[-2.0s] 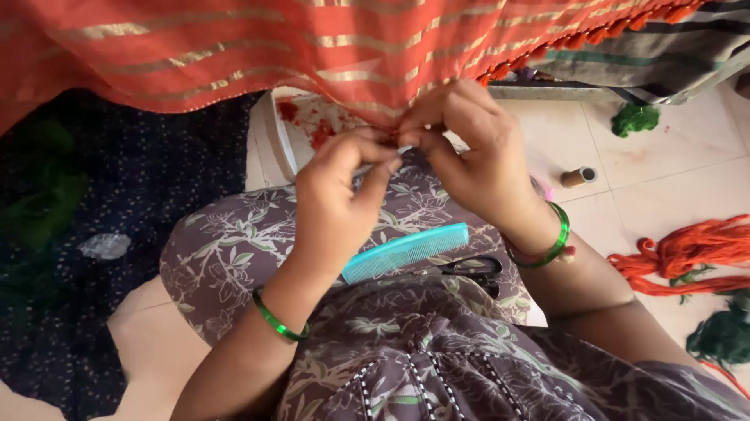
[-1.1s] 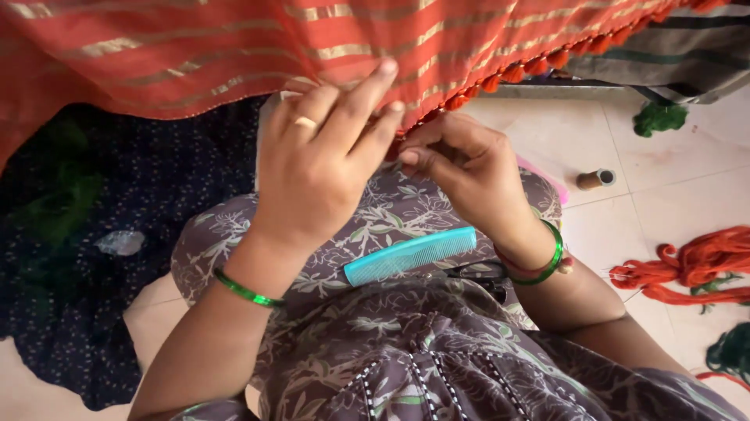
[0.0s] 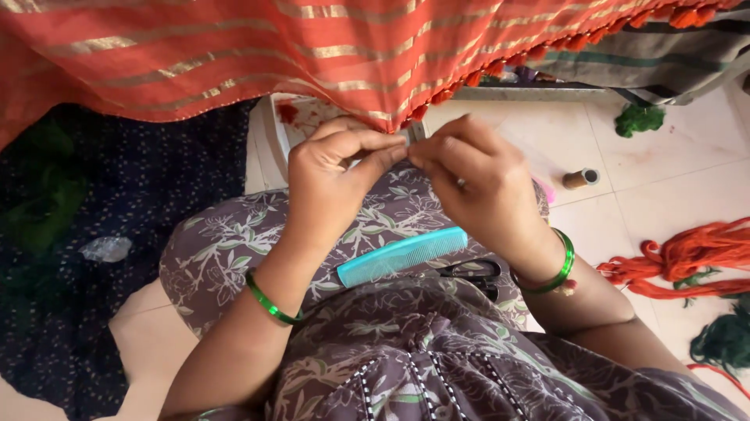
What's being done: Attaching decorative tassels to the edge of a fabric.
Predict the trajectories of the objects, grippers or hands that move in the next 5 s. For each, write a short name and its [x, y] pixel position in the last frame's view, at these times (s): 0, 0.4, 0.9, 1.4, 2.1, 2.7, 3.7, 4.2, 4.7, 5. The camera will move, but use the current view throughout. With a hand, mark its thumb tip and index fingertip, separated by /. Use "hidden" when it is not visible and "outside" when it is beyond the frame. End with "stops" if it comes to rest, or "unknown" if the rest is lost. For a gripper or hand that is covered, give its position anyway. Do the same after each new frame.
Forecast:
orange fabric with gold stripes: [340, 56] [335, 53] [345, 49] [360, 50] [345, 58] [319, 61] [314, 42] [317, 34] [329, 28] [316, 21]
black-handled scissors: [463, 272] [463, 272] [463, 272] [463, 272] [463, 272] [430, 287] [461, 199] [463, 182] [503, 143] [464, 116]
left hand: [400, 150]/[396, 138] [384, 143]/[383, 140] [398, 146]/[391, 146] [389, 131]/[378, 136] [386, 163]/[384, 157] [345, 126]/[342, 127] [329, 129]/[325, 133] [330, 128]/[323, 134] [344, 84]/[352, 79] [344, 101]/[354, 97]
right hand: [426, 159]/[418, 151] [408, 136]/[411, 113] [415, 140]/[412, 132] [443, 138]/[449, 134] [408, 165]/[407, 160] [484, 287]/[467, 270] [504, 253]/[502, 248] [496, 247]/[501, 233] [523, 213]/[541, 175] [493, 179]/[519, 140]

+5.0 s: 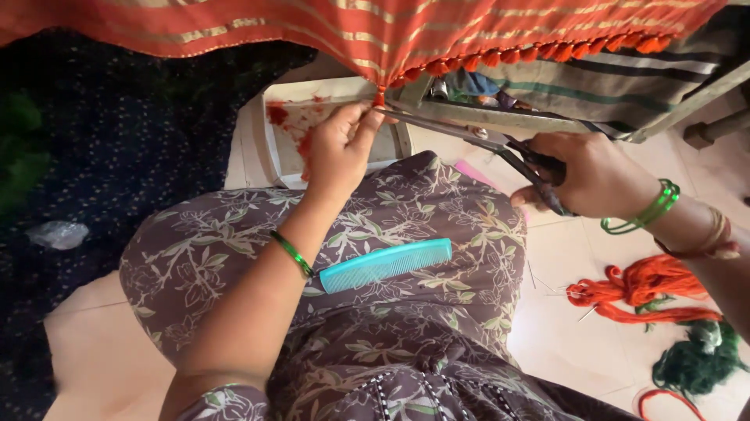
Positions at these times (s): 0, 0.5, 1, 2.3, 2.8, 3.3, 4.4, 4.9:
orange fabric with gold stripes: [352, 30] [346, 27] [366, 22] stops
black-handled scissors: [486, 140] [456, 119] [469, 134] [426, 280] stops
right hand: [516, 203]/[542, 168] [493, 176]/[515, 138] [495, 185]/[517, 161] unknown

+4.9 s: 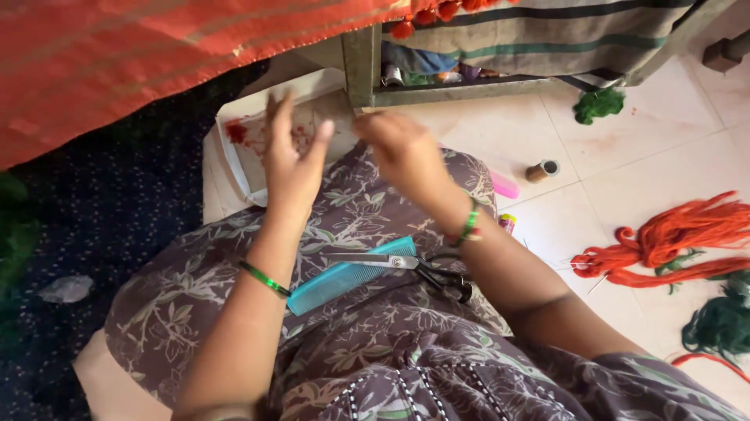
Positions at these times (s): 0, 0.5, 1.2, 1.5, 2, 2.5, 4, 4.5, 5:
orange fabric with gold stripes: [152, 49] [240, 7] [216, 39] hidden hidden hidden hidden hidden hidden
long orange thread bundle on a needle: hidden hidden hidden hidden hidden hidden hidden [480, 157] [436, 170]
small orange thread tuft on a needle: hidden hidden [473, 190] [473, 190] [473, 190] [473, 190] [473, 190] [247, 274] [245, 270]
left hand: [329, 124]/[308, 92] [409, 4]/[446, 0] [420, 33]/[444, 25] [424, 78]/[425, 62] [342, 152]/[348, 146] [331, 161]/[339, 150] [435, 179]/[434, 176] [225, 299]/[217, 298] [365, 194]/[374, 185]
right hand: [372, 144]/[360, 136] [439, 198]/[436, 186] [546, 124]/[546, 113] [631, 180]/[630, 172] [571, 241]/[577, 242] [601, 236]/[609, 223] unknown

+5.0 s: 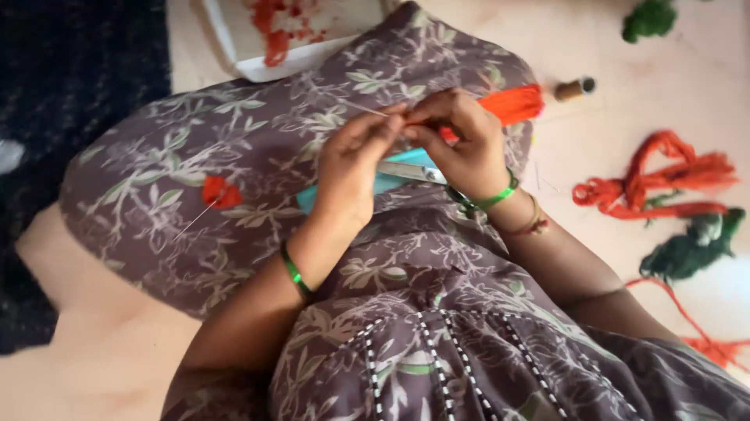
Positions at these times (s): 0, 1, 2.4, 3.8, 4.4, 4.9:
turquoise comb: [375, 178] [355, 200] [543, 46] [483, 89] [426, 129] [443, 136]
long orange thread bundle on a needle: [492, 109] [398, 100] [412, 125] [412, 131] stops
left hand: [391, 123]/[401, 113] [256, 112]/[265, 104] [273, 155]/[276, 160] [276, 157]/[276, 163] stops
right hand: [409, 129]/[416, 118] [403, 200]/[390, 176] [539, 109]/[548, 100] [538, 139]/[545, 128] [506, 163]/[505, 153] [506, 170]/[501, 164]

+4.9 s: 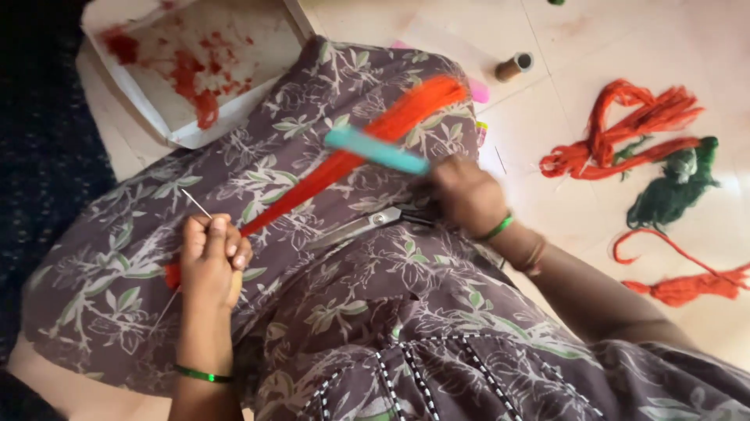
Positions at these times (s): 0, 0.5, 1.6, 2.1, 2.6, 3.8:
turquoise comb: [381, 152] [460, 80] [281, 323] stops
long orange thread bundle on a needle: [352, 154] [348, 151] [347, 196] outside outside [353, 97]
left hand: [221, 216]/[223, 221] [224, 220]/[225, 224] [323, 183]/[328, 162] [439, 81]/[448, 62] [361, 43]/outside [318, 36]/[349, 38]
right hand: [455, 170]/[449, 165] [484, 140]/[480, 130] [365, 190]/[355, 165] unknown

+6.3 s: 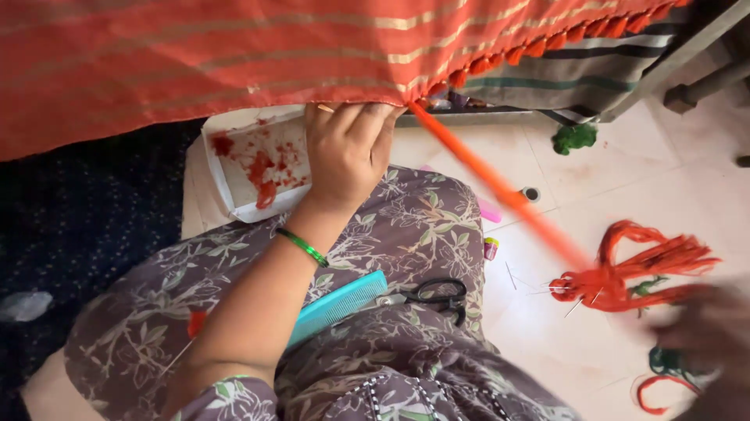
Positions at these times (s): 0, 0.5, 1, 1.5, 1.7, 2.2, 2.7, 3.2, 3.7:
orange fabric with gold stripes: [281, 56] [259, 47] [205, 91] [221, 78] [228, 72] [243, 59] [231, 68] [220, 65] [247, 50]
turquoise comb: [334, 306] [334, 306] [334, 306] [328, 300] [356, 277] [491, 93] [473, 126] [416, 242] [384, 275]
long orange thread bundle on a needle: [498, 187] [409, 184] [403, 163] [403, 176] [388, 175] [414, 170] [401, 149] [396, 159] [411, 173]
left hand: [399, 111]/[401, 99] [381, 104]/[393, 114] [388, 98]/[397, 100] [376, 139]/[382, 141] [380, 121]/[388, 125] [396, 87]/[405, 92] [395, 90]/[402, 92] [386, 93]/[389, 101] [398, 135]/[405, 137]
right hand: [636, 324]/[606, 326] [457, 180]/[454, 169] [408, 99]/[396, 97] [335, 310]/[321, 292] [377, 286]/[349, 282] [450, 123]/[426, 121] [448, 127]/[430, 126] [414, 260]/[391, 253] [407, 88]/[391, 97]

